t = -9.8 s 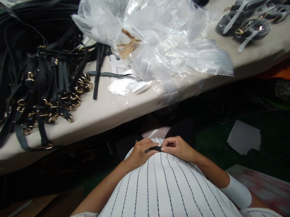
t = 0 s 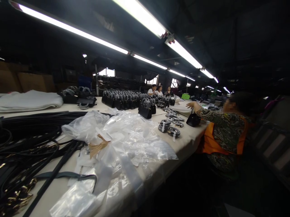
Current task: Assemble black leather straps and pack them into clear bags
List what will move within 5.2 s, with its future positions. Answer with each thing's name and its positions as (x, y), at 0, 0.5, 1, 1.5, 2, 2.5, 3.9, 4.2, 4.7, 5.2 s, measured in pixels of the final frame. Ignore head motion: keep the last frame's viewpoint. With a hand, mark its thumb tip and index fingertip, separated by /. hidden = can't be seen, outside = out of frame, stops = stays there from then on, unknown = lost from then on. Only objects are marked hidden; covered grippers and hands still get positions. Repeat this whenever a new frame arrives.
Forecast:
left hand: (116, 130)/(117, 134) outside outside outside outside outside outside outside outside outside

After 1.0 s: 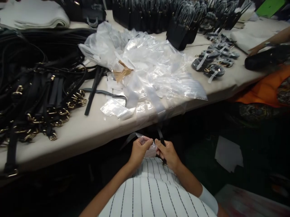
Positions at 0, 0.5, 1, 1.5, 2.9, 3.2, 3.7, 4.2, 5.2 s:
black leather strap with gold hardware: (162, 142) (166, 143) (164, 142) (169, 142) (162, 155) (162, 154) (156, 148) (157, 150) (158, 151)
left hand: (152, 140)/(150, 143) (155, 141)/(152, 138) (154, 140)/(151, 140) (148, 137)/(145, 135) (144, 138)/(146, 139) (147, 140)/(147, 139) (155, 143)/(153, 140) (161, 152)/(160, 152) (156, 147)/(156, 145)
right hand: (156, 139)/(156, 150) (157, 144)/(157, 146) (161, 140)/(155, 147) (171, 149)/(165, 144) (172, 164)/(165, 164) (169, 160)/(164, 164) (159, 151)/(155, 154) (159, 149)/(154, 147) (160, 153)/(156, 148)

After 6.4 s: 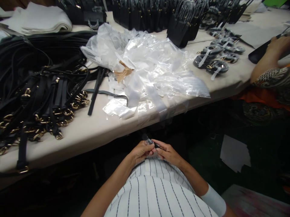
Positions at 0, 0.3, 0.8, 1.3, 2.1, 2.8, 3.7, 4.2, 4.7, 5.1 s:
narrow clear plastic bag: (149, 142) (153, 139) (153, 140) (151, 144) (151, 137) (148, 136) (149, 138) (150, 142) (153, 137) (153, 140)
left hand: (155, 145)/(154, 148) (155, 141)/(152, 143) (154, 143)/(156, 142) (151, 144)/(153, 145) (152, 142)/(152, 139) (152, 144)/(155, 143) (153, 144)/(156, 145) (148, 140)/(148, 143) (158, 144)/(158, 146) (155, 141)/(154, 143)
right hand: (156, 148)/(152, 139) (159, 145)/(156, 139) (158, 146)/(156, 139) (157, 151)/(153, 151) (156, 144)/(154, 142) (154, 144)/(152, 142) (154, 143)/(153, 144) (158, 154)/(155, 144) (159, 147)/(158, 139) (159, 149)/(157, 145)

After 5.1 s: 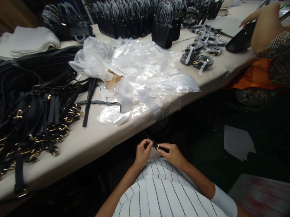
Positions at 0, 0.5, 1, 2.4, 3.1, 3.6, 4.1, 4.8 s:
black leather strap with gold hardware: (159, 147) (156, 151) (154, 147) (156, 142) (174, 145) (170, 143) (170, 145) (193, 149)
narrow clear plastic bag: (151, 142) (152, 146) (148, 143) (150, 137) (166, 138) (165, 141) (163, 138) (184, 129)
left hand: (153, 143)/(153, 145) (152, 144)/(153, 147) (150, 146)/(153, 147) (152, 141)/(154, 143) (171, 147)/(172, 150) (167, 144)/(166, 140) (168, 145)/(170, 148) (190, 146)/(190, 150)
right hand: (158, 150)/(155, 146) (158, 153)/(154, 151) (152, 147)/(150, 147) (158, 141)/(158, 144) (176, 146)/(173, 142) (170, 145)/(167, 139) (174, 149)/(169, 138) (198, 154)/(191, 142)

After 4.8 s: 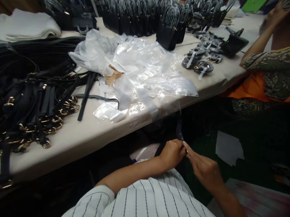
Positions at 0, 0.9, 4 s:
black leather strap with gold hardware: (186, 151) (162, 151) (156, 152)
narrow clear plastic bag: (180, 131) (158, 138) (154, 147)
left hand: (184, 148)/(183, 152) (158, 147)/(159, 149) (154, 145)/(155, 140)
right hand: (191, 156)/(185, 145) (162, 151)/(159, 152) (160, 148)/(158, 149)

